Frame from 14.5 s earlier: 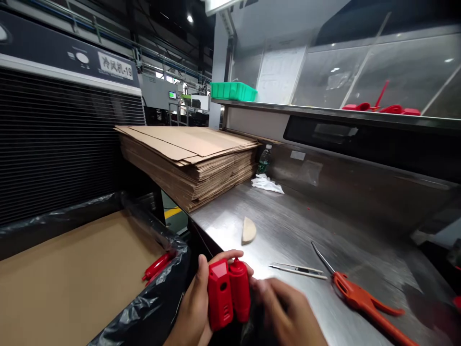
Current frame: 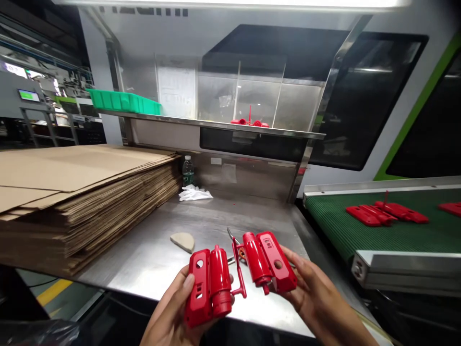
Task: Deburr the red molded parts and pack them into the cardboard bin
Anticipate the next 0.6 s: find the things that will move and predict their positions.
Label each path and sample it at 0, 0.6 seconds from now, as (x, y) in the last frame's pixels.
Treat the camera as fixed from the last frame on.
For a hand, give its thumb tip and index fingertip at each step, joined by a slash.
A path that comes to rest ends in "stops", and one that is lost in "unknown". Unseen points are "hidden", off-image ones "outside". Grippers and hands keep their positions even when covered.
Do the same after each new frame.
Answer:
pair of red molded parts on a sprue: (239, 273) (252, 268)
left hand: (207, 279)/(197, 258) (205, 262)/(226, 259)
right hand: (295, 254)/(272, 247) (294, 261)/(282, 261)

